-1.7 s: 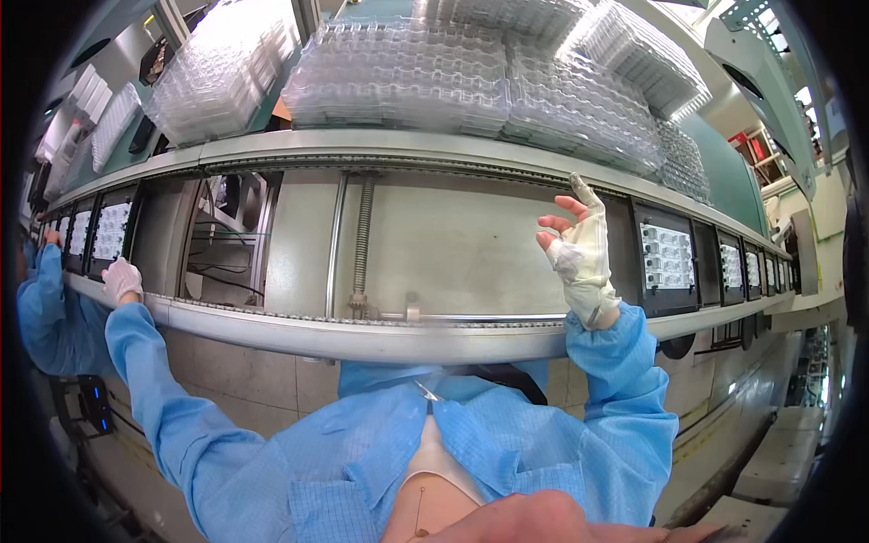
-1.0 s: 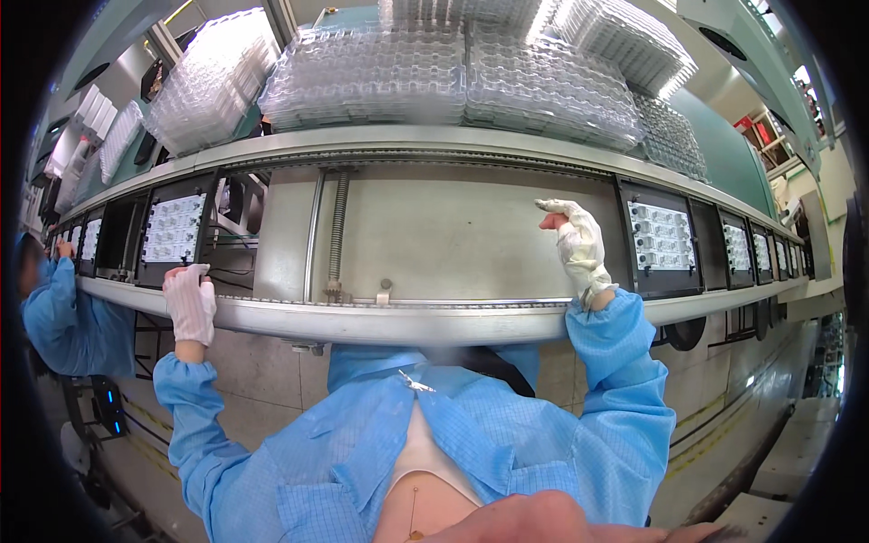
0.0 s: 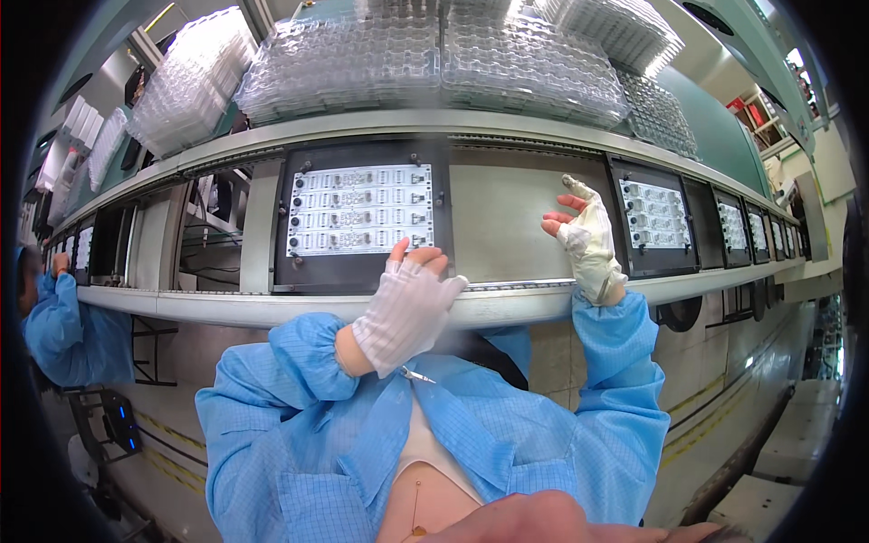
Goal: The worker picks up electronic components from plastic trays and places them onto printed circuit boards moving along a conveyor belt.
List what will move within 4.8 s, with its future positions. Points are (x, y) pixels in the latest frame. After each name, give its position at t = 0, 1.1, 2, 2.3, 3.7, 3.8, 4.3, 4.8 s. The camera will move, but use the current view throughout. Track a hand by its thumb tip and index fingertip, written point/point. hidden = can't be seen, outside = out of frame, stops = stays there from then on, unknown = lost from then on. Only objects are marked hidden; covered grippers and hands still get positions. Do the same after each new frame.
black carrier with white circuit boards: (361, 210) (391, 213) stops
small white connector: hidden hidden hidden hidden (482, 142) (467, 151) (444, 174) (444, 179)
left hand: (438, 300)/(452, 281) (271, 148)/(278, 127) (305, 26)/(322, 5) (307, 92)/(334, 55) (345, 181)/(373, 166) (346, 183)/(370, 170) (354, 184)/(372, 166) (363, 188)/(374, 170)
right hand: (546, 224)/(566, 183) (462, 144)/(461, 125) (535, 32)/(525, 15) (536, 31)/(519, 14) (492, 160)/(487, 119) (480, 167)/(475, 119) (467, 183)/(432, 145) (470, 185)/(433, 157)

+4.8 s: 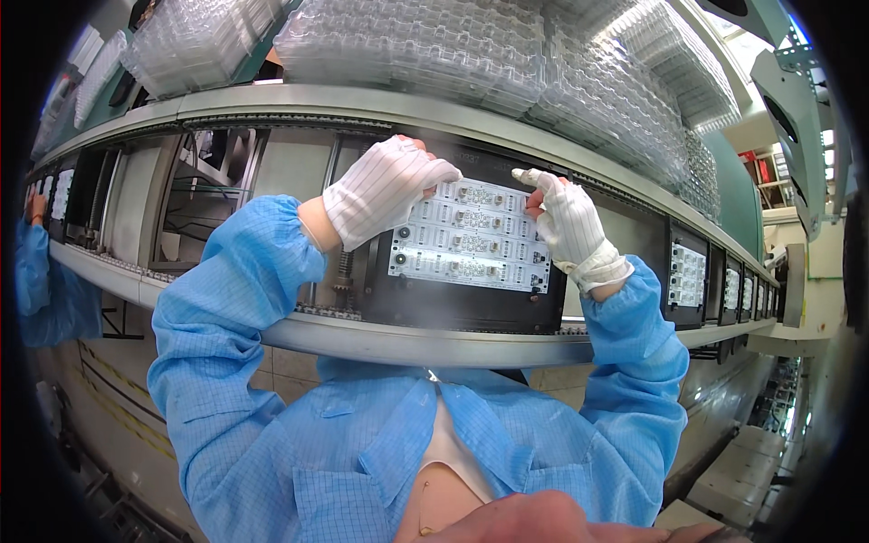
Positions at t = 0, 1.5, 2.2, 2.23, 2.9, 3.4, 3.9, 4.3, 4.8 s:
small white connector: (528, 204) (564, 205) stops
small white connector: hidden hidden (615, 150) (617, 155) (595, 185) (551, 224) (560, 227) (567, 230) (576, 232)
small white connector: hidden (384, 11) hidden hidden hidden hidden hidden (475, 215) (475, 215)
left hand: (430, 190)/(452, 175) (383, 8)/outside (445, 215)/(478, 200) (444, 214)/(477, 199) (457, 210)/(491, 197) (451, 218)/(475, 200) (441, 211)/(470, 199) outside outside
right hand: (545, 212)/(520, 175) (631, 66)/(622, 43) (624, 165)/(629, 128) (623, 170)/(629, 134) (599, 201)/(608, 159) (566, 236)/(550, 196) (555, 235)/(536, 206) (585, 238)/(574, 206) (643, 68)/(638, 47)

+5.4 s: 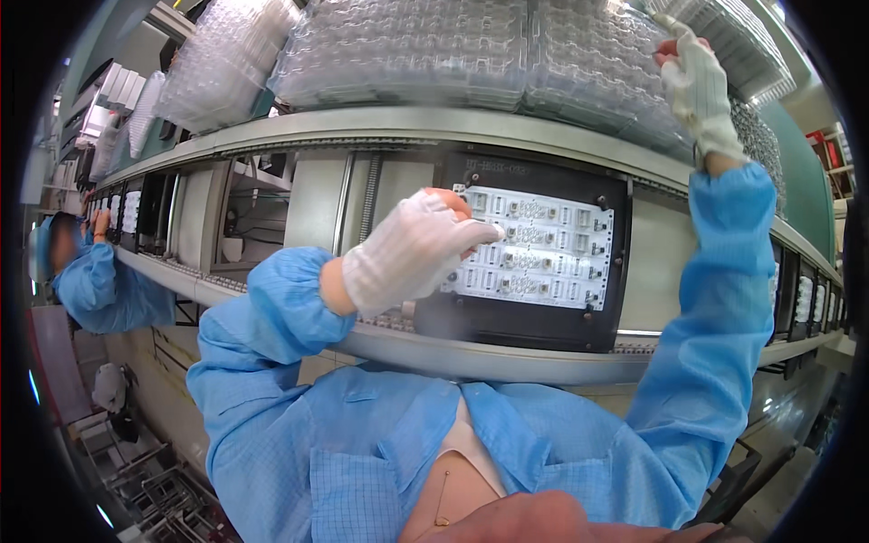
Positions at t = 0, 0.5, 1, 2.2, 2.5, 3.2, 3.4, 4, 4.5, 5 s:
small white connector: hidden (621, 198) (603, 236) (587, 261) (591, 265) (601, 273) stops
small white connector: hidden hidden hidden hidden hidden hidden hidden hidden (682, 212) (589, 174)
left hand: (467, 251)/(492, 234) (471, 258)/(494, 248) (477, 256)/(508, 245) (481, 261)/(496, 245) (459, 254)/(477, 238) (326, 16)/(337, 5) (306, 21)/(319, 9) (323, 69)/(358, 32) (425, 253)/(458, 236) (407, 270)/(425, 254)
right hand: (677, 62)/(666, 32) (635, 216)/(626, 178) (613, 255)/(608, 211) (599, 271)/(575, 240) (594, 268)/(566, 238) (675, 219)/(680, 183) (703, 121)/(703, 89) (681, 48)/(671, 24) (680, 208)/(696, 194) (587, 181)/(603, 160)

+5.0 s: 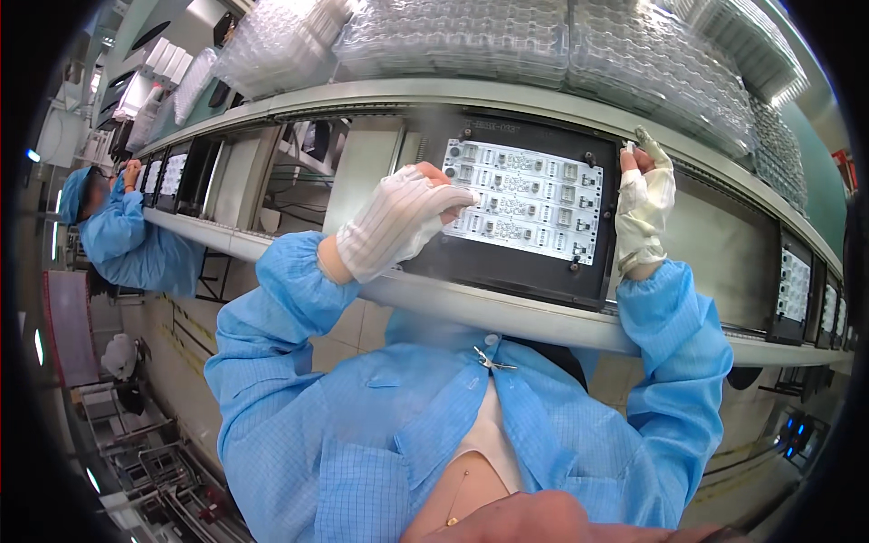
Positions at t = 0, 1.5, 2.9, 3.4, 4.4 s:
small white connector: (629, 145) (588, 219) (568, 238) stops
left hand: (449, 216)/(470, 198) (460, 222)/(483, 202) (490, 178)/(521, 163) (506, 197)/(527, 189) (511, 245)/(531, 237)
right hand: (627, 151)/(641, 135) (601, 227)/(609, 172) (597, 247)/(579, 206) (594, 201)/(580, 167) (605, 257)/(587, 221)

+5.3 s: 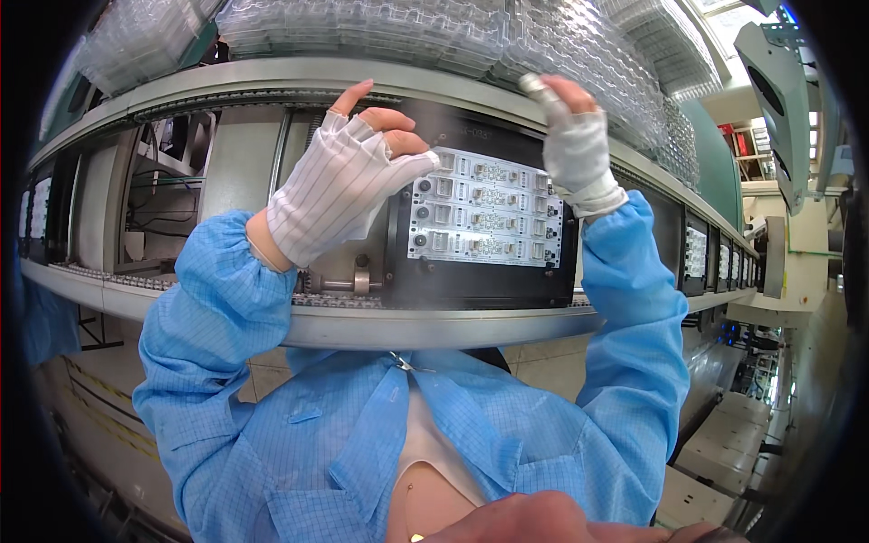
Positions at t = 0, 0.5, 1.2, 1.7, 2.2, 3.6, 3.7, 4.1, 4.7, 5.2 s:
black carrier with white circuit boards: (485, 209) (485, 209) (527, 215) (533, 211) (533, 211) (566, 220) (582, 219) (669, 237) stops
black carrier with white circuit boards: (39, 208) (39, 208) (39, 208) (39, 208) (39, 208) (39, 208) (39, 208) (39, 208) (41, 244) (58, 221)
left hand: (391, 168)/(426, 164) (379, 163)/(403, 137) (415, 206)/(448, 177) (406, 196)/(435, 174) (421, 198)/(451, 180) (468, 211)/(493, 167) (478, 221)/(503, 176) (316, 238)/(333, 210) (74, 260)/(72, 261) (84, 253)/(86, 260)
right hand: (547, 117)/(519, 85) (544, 161)/(518, 121) (496, 169)/(463, 130) (514, 108)/(485, 68) (507, 97)/(462, 62) (605, 225)/(614, 195) (558, 251)/(553, 223) (471, 271)/(480, 272) (599, 248)/(604, 245) (584, 259)/(584, 250)

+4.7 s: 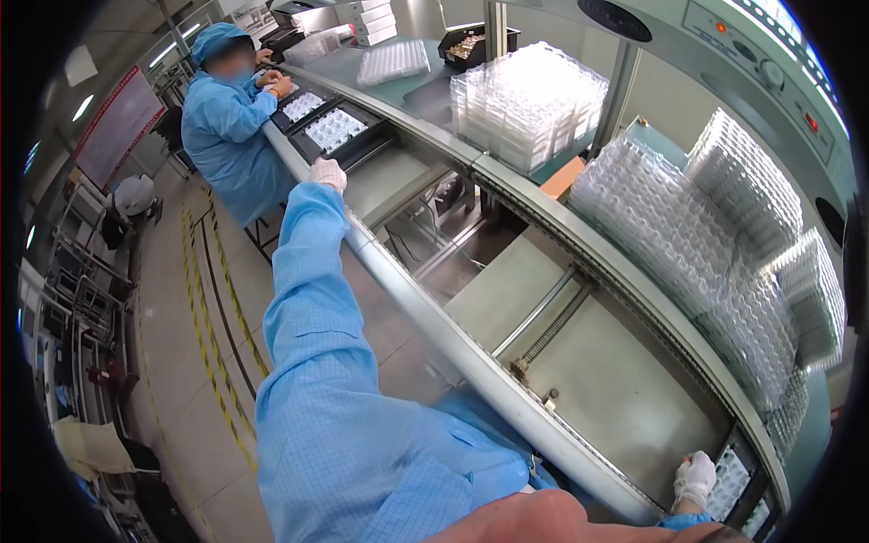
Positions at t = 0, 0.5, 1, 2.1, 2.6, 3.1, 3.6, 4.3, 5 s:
black carrier with white circuit boards: (334, 130) (368, 140) (450, 187) (612, 333) stops
small white connector: hidden hidden hidden hidden (698, 351) (675, 346) (672, 346) (652, 338) hidden
left hand: (344, 171)/(340, 170) (364, 180)/(358, 184) (433, 252)/(438, 243) (620, 137)/(634, 133) (628, 155)/(644, 150) (593, 284)/(612, 284) (595, 283)/(617, 284) (593, 290)/(611, 288) (594, 293)/(609, 290)
right hand: (684, 467)/(688, 468) (670, 468)/(674, 462) (746, 355)/(749, 335) (772, 339)/(775, 308) (691, 370)/(706, 333) (673, 356)/(688, 331) (669, 357)/(686, 332) (654, 349)/(664, 307) (651, 350)/(647, 315)

